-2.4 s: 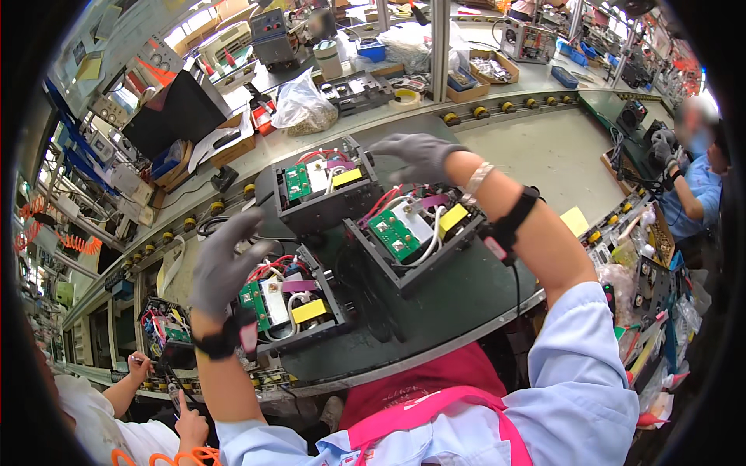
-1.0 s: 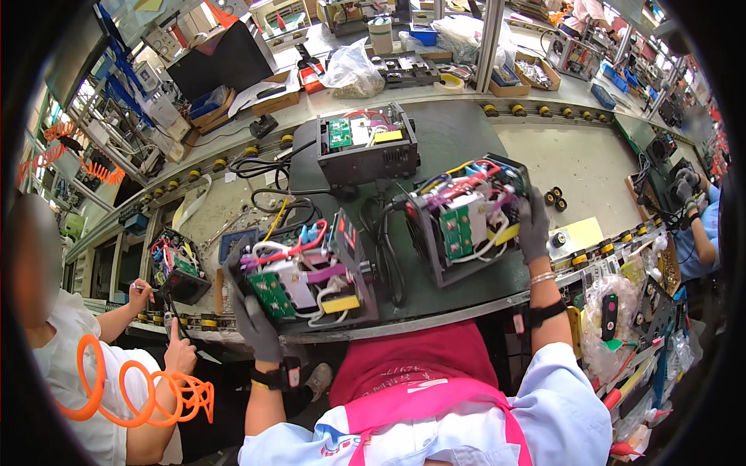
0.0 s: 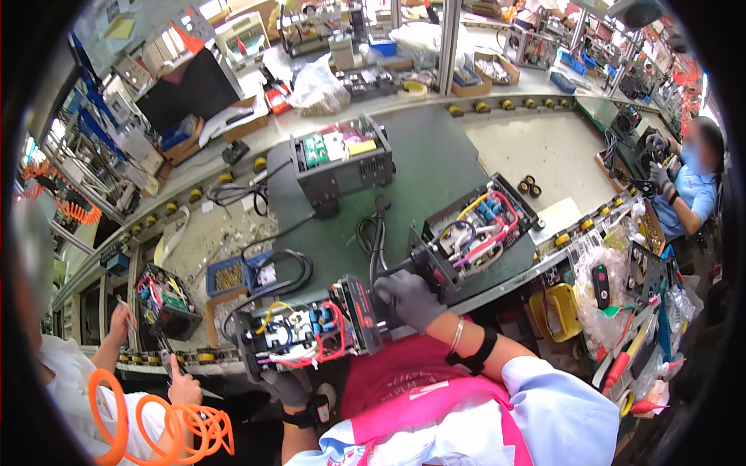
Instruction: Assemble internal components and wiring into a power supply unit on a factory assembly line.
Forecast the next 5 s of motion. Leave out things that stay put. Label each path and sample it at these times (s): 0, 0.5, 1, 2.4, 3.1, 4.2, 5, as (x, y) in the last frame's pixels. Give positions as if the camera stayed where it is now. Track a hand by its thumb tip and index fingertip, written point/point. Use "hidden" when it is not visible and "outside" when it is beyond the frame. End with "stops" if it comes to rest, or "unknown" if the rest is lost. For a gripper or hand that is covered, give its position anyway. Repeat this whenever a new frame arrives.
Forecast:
open black power supply unit: (309, 330) (302, 327) (309, 326) hidden hidden (394, 306) (394, 306)
open black power supply unit: (476, 236) (476, 236) (476, 236) (445, 231) (378, 227) (386, 216) (386, 216)
open black power supply unit: (342, 160) (342, 160) (342, 160) (342, 160) (342, 160) (342, 161) (360, 149)
left hand: (267, 366)/(253, 344) (264, 366)/(247, 342) (288, 323)/(261, 305) (430, 275)/(413, 243) (422, 284)/(408, 251) (289, 148)/(276, 148) (329, 154)/(314, 131)
right hand: (386, 296)/(384, 291) (359, 237)/(360, 228) (334, 249)/(335, 222) (467, 245)/(494, 219) (406, 276)/(437, 233) (372, 133)/(382, 140) (398, 152)/(407, 118)

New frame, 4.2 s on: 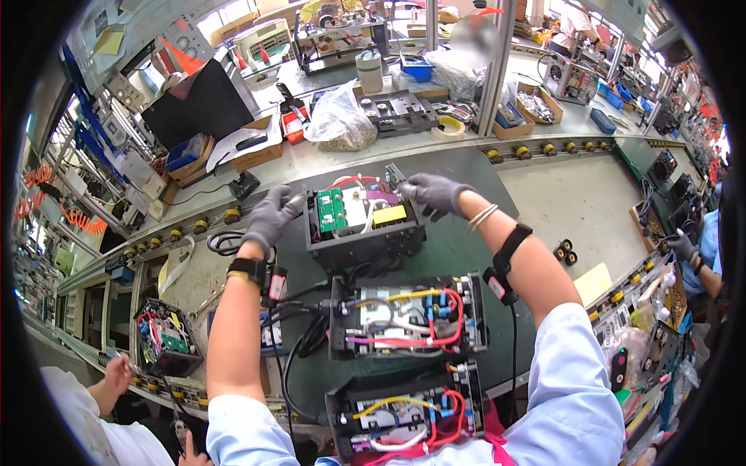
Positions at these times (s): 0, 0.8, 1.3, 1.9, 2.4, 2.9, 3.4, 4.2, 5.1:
open black power supply unit: (361, 218) (384, 211) (396, 191) (392, 193) (395, 191) (398, 192) stops
left hand: (300, 199)/(286, 193) (346, 220)/(329, 190) (364, 210)/(356, 168) (385, 188)/(382, 182) (389, 196)/(396, 178) (392, 202)/(398, 177) (381, 193)/(390, 183) (366, 207)/(367, 173) (355, 356)/(366, 300)
right hand: (400, 189)/(410, 192) (429, 215)/(442, 173) (430, 202)/(447, 156) (411, 178)/(418, 143) (416, 187)/(420, 158) (416, 189)/(412, 155) (422, 187)/(415, 163) (466, 223)/(455, 199) (471, 325)/(475, 276)

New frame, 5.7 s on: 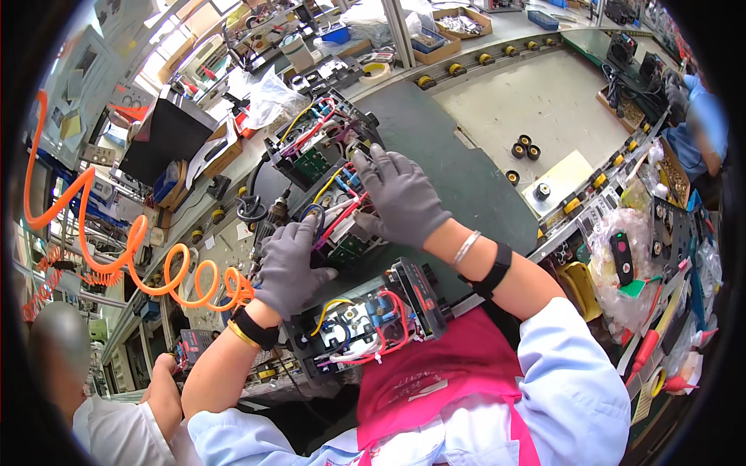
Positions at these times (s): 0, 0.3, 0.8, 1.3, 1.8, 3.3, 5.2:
open black power supply unit: (367, 323) (367, 323) (367, 323) (367, 323) (367, 323) (367, 323) (359, 296)
left hand: (329, 274)/(312, 213) (326, 272)/(317, 213) (330, 267)/(322, 218) (330, 261)/(322, 222) (326, 260)/(319, 223) (309, 272)/(289, 234) (363, 333)/(344, 310)
right hand: (360, 214)/(363, 151) (361, 186)/(357, 143) (354, 181)/(346, 157) (374, 194)/(353, 157) (375, 192)/(361, 157) (379, 198)/(367, 171) (409, 302)/(402, 256)

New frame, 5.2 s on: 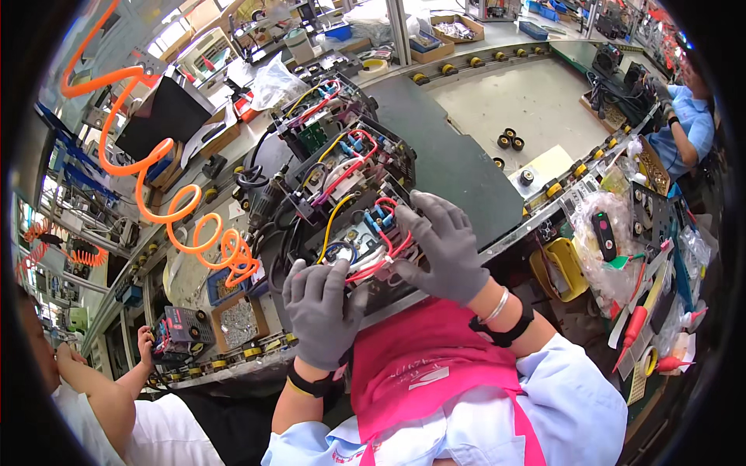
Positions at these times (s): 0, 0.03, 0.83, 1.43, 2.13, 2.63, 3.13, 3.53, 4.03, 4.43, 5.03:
left hand: (361, 290)/(344, 263) (362, 289)/(346, 262) (372, 294)/(370, 262) (371, 293)/(367, 260) (368, 296)/(365, 257) (349, 305)/(306, 251) (359, 303)/(341, 255) (355, 304)/(355, 256) (362, 298)/(364, 263) (415, 361)/(405, 348) (427, 356)/(431, 339)
right hand: (407, 258)/(403, 207) (400, 257)/(398, 205) (390, 240)/(367, 217) (408, 263)/(399, 227) (391, 256)/(387, 220) (392, 262)/(388, 225) (424, 247)/(418, 222) (388, 256)/(395, 203) (401, 249)/(402, 197) (530, 273)/(547, 239) (542, 262)/(553, 249)

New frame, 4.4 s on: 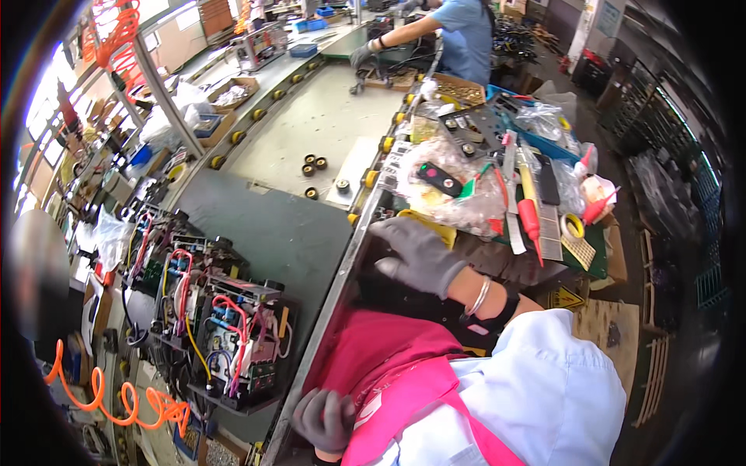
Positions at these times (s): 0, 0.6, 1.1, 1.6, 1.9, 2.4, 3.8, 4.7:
yellow sheet of round stickers: hidden hidden (409, 235) (340, 260) (320, 270) (318, 264) (309, 267) (320, 256)
long purple-wrapped blade tool: hidden hidden hidden (334, 247) (307, 265) (323, 187) (370, 290) (247, 314)
left hand: (348, 399)/(332, 395) (362, 386)/(351, 372) (359, 380)/(351, 366) (353, 335)/(346, 313) (339, 306)/(329, 285) (341, 294)/(329, 276) (344, 297)/(332, 286) (350, 290)/(336, 271)
right hand: (383, 264)/(377, 227) (403, 242)/(405, 225) (412, 228)/(413, 221) (325, 235)/(319, 228) (288, 258)/(283, 255) (321, 191)/(319, 182) (316, 274)/(299, 272) (203, 381)/(198, 381)

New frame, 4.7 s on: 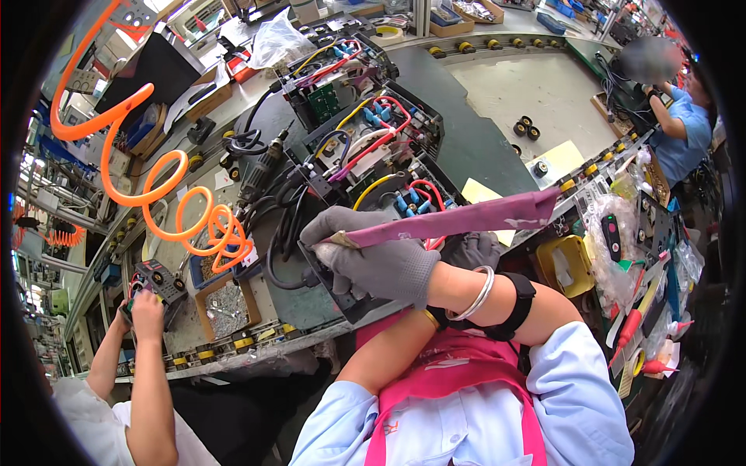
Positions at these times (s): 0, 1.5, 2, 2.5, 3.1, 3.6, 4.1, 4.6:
yellow sheet of round stickers: (487, 210) (473, 210) (485, 217) (506, 230) (485, 220) (479, 218) (477, 215) (485, 225)
long purple-wrapped blade tool: (441, 223) (521, 276) (491, 60) (320, 61) (384, 40) (537, 257) (527, 268) outside
left hand: (486, 257)/(490, 233) (486, 260)/(483, 237) (487, 259)/(488, 241) (486, 262)/(485, 254) (488, 262)/(487, 245) (487, 263)/(487, 242) (484, 262)/(487, 241) (483, 274)/(483, 250)
right hand: (323, 251)/(310, 244) (486, 233)/(471, 219) (412, 121)/(385, 118) (300, 151)/(287, 156) (343, 76)/(331, 107) (499, 222)/(482, 210) (492, 225)/(478, 214) (354, 34)/(343, 40)

